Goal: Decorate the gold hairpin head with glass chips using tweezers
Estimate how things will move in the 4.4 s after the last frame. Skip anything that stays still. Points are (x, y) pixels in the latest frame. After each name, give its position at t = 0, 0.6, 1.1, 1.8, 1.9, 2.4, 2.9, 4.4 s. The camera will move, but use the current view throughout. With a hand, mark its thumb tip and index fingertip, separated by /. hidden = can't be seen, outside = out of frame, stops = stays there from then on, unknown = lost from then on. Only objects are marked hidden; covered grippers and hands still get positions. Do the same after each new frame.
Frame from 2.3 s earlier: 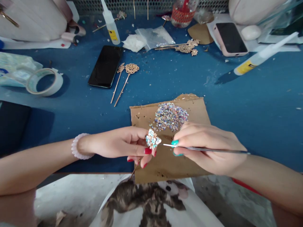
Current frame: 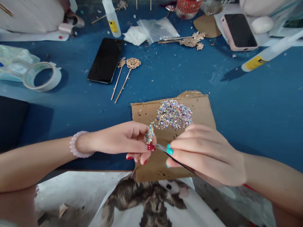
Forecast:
gold hairpin decorated with glass chips: (150, 135) (150, 135) (151, 136) (152, 136) (152, 137) (152, 138) (152, 138) (146, 120)
metal tweezers: (187, 168) (186, 171) (186, 170) (185, 170) (185, 170) (185, 171) (185, 171) (215, 143)
left hand: (154, 152)/(152, 148) (150, 153)/(151, 150) (148, 154)/(149, 151) (151, 153)/(149, 154) (152, 153)/(150, 154) (149, 156)/(147, 154) (151, 154)/(148, 155) (146, 128)/(148, 110)
right hand: (168, 158)/(173, 157) (169, 159)/(172, 159) (169, 161)/(173, 158) (170, 161)/(174, 158) (170, 160)/(173, 158) (169, 164)/(172, 161) (169, 164)/(172, 160) (180, 145)/(185, 142)

